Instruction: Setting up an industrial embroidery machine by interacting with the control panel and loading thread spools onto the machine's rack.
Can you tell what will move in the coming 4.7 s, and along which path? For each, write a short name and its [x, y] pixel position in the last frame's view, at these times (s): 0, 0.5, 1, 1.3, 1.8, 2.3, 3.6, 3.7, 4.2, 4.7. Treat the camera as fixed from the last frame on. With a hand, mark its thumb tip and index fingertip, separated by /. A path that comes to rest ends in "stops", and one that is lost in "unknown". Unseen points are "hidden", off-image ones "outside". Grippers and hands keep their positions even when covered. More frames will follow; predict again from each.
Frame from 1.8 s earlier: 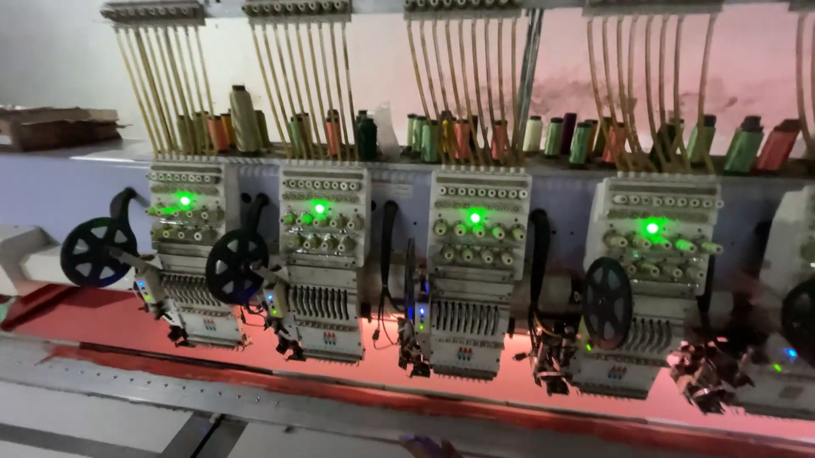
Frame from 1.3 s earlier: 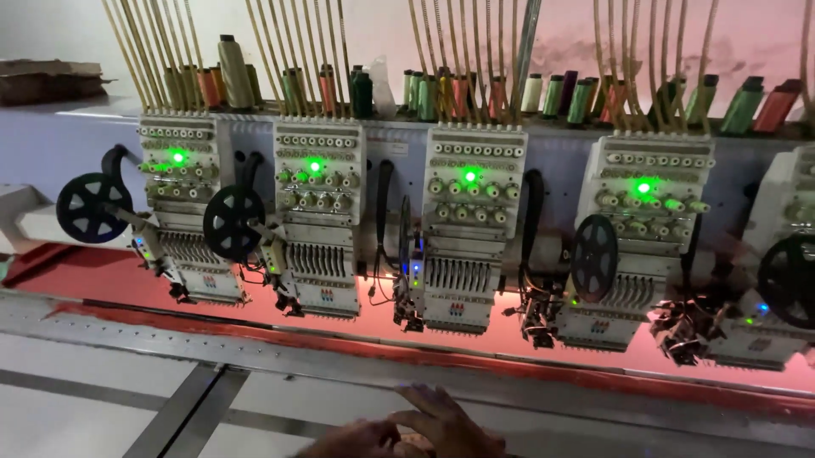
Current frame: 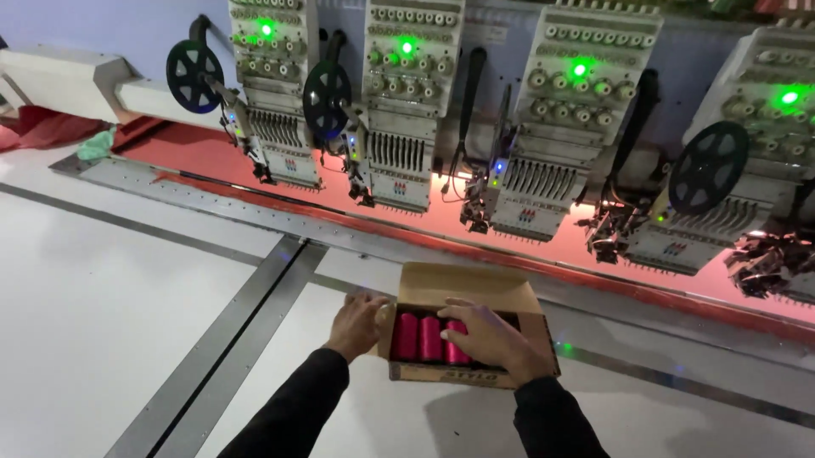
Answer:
pink thread spool: [456, 342] [434, 335] [448, 299] [456, 300] [504, 276] [550, 252] [465, 218] [465, 162] outside outside
cardboard box of spools: [466, 333] [526, 338] [526, 338] [526, 338] [526, 338] [526, 338] [526, 338] [526, 338] hidden hidden
left hand: [379, 320]/[385, 302] [410, 316]/[409, 319] [437, 275]/[440, 295] [439, 253]/[464, 266] [432, 254]/[430, 278] [441, 284]/[432, 311] [456, 214]/[449, 206] [452, 145]/[443, 154] outside outside
right hand: [443, 333]/[435, 318] [428, 330]/[439, 318] [433, 306]/[438, 278] [433, 307]/[437, 270] [492, 252]/[488, 244] [530, 246]/[538, 226] [471, 265]/[476, 281] [467, 244]/[472, 262] [505, 110]/[499, 127] [500, 33]/[502, 27]

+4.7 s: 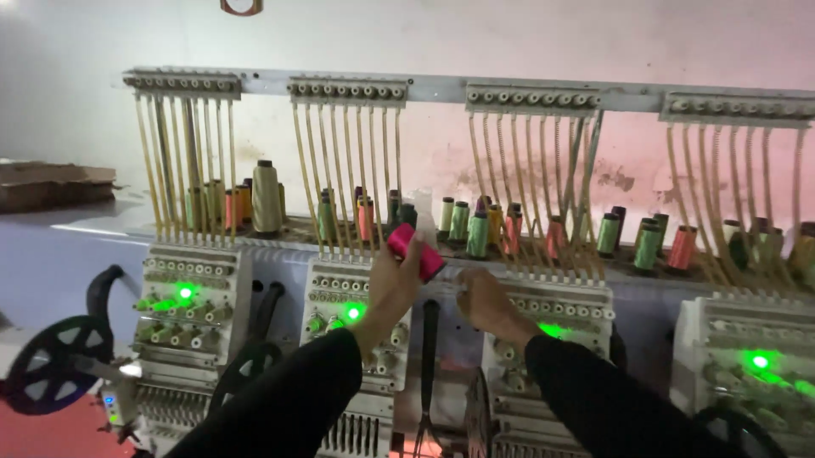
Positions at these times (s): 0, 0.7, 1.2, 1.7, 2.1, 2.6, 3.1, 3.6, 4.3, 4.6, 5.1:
pink thread spool: [415, 252] [415, 257] [418, 261] [448, 215] [465, 201] [472, 230] stops
light green thread spool: [478, 234] [464, 188] [499, 227] [490, 271] [490, 276] [462, 295] [475, 321] [546, 219] [449, 214] [447, 232] [494, 358]
left hand: [424, 233]/[411, 251] [424, 255]/[402, 247] [425, 261]/[408, 259] [453, 214]/[437, 211] [467, 199]/[462, 201] [433, 249]/[431, 262] [418, 228]/[428, 233] [392, 206]/[401, 215] [435, 234]/[445, 239] [445, 210]/[452, 208] [398, 218]/[405, 224]
right hand: [457, 290]/[456, 280] [452, 212]/[449, 193] [490, 228]/[515, 205] [487, 255]/[483, 263] [482, 267]/[491, 260] [444, 330]/[456, 274] [468, 323]/[485, 310] [540, 223]/[585, 207] [443, 214]/[451, 217] [460, 270]/[452, 220] [480, 307]/[467, 320]

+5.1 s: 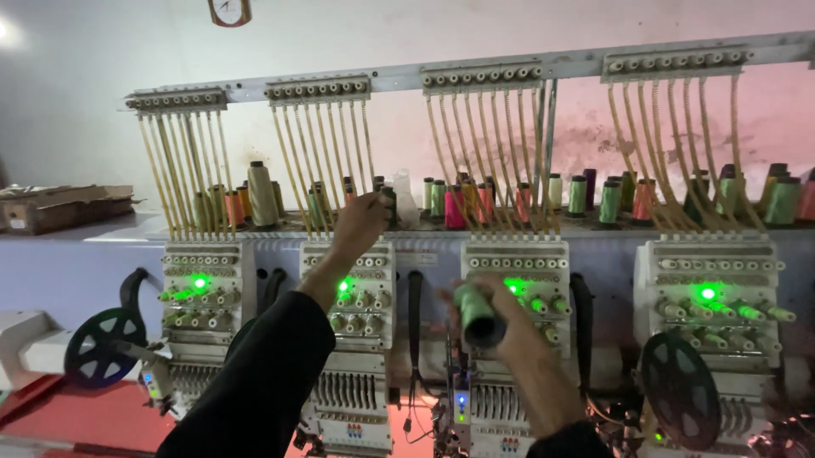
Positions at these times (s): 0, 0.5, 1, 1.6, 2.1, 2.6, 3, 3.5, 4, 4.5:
light green thread spool: [478, 316] [523, 359] [480, 435] [442, 430] [440, 454] outside outside outside outside outside
left hand: [382, 201]/[390, 206] [345, 204]/[360, 211] [391, 226]/[388, 250] [423, 213]/[421, 204] [434, 217]/[449, 239] [401, 358]/[410, 341] [389, 328]/[390, 328] outside/[392, 413] outside outside
right hand: [462, 272]/[454, 286] [484, 297]/[482, 317] [432, 372]/[435, 403] [408, 370]/[410, 406] [420, 375]/[411, 413] [392, 359]/[388, 421] [363, 348]/[391, 393] [383, 407]/outside outside outside

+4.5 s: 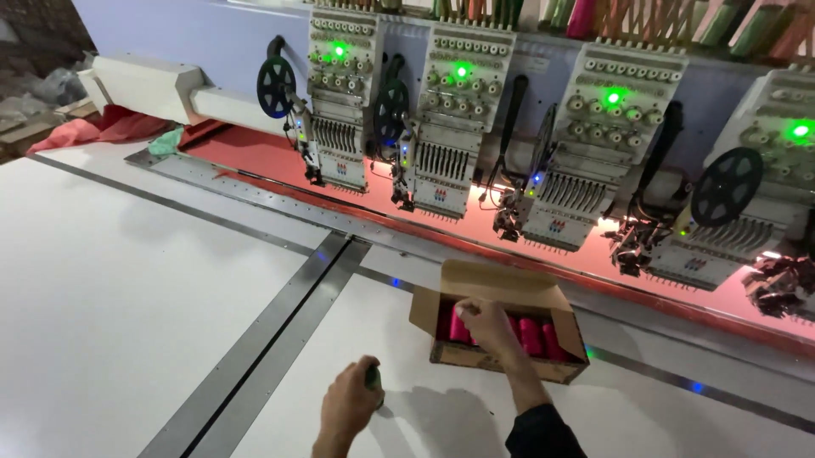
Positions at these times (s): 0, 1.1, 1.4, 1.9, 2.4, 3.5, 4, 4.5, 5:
light green thread spool: [372, 382] hidden hidden hidden hidden [355, 388] [355, 388] [355, 388] hidden
pink thread spool: [458, 326] [459, 317] [465, 304] [501, 257] [528, 262] [503, 283] [496, 288] [512, 274] [518, 277]
left hand: [373, 391]/[377, 368] [386, 374]/[377, 353] [391, 370]/[381, 348] [473, 275]/[456, 274] [447, 285]/[434, 314] [497, 287]/[497, 283] [486, 297]/[486, 296] [461, 279]/[460, 277] [439, 261]/[438, 264]
right hand: [456, 308]/[453, 310] [446, 322]/[474, 309] [450, 307]/[469, 309] [509, 230]/[494, 245] [557, 245]/[506, 243] [528, 251]/[504, 257] [507, 266]/[498, 289] [536, 255]/[490, 254] [539, 253]/[497, 256]

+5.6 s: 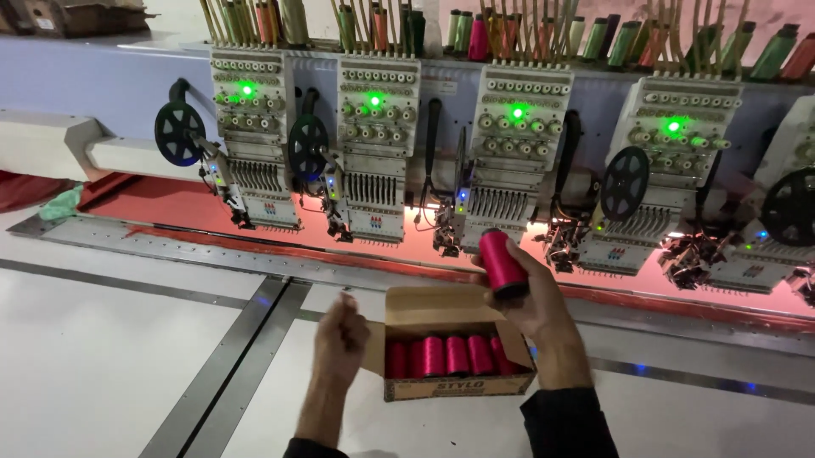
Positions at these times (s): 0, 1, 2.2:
pink thread spool: [503, 265] [553, 267] [436, 247]
left hand: [342, 296]/[349, 309] [427, 324]/[436, 324] [422, 222]/[456, 242]
right hand: [511, 242]/[481, 247] [562, 240]/[532, 251] [518, 298]/[535, 313]

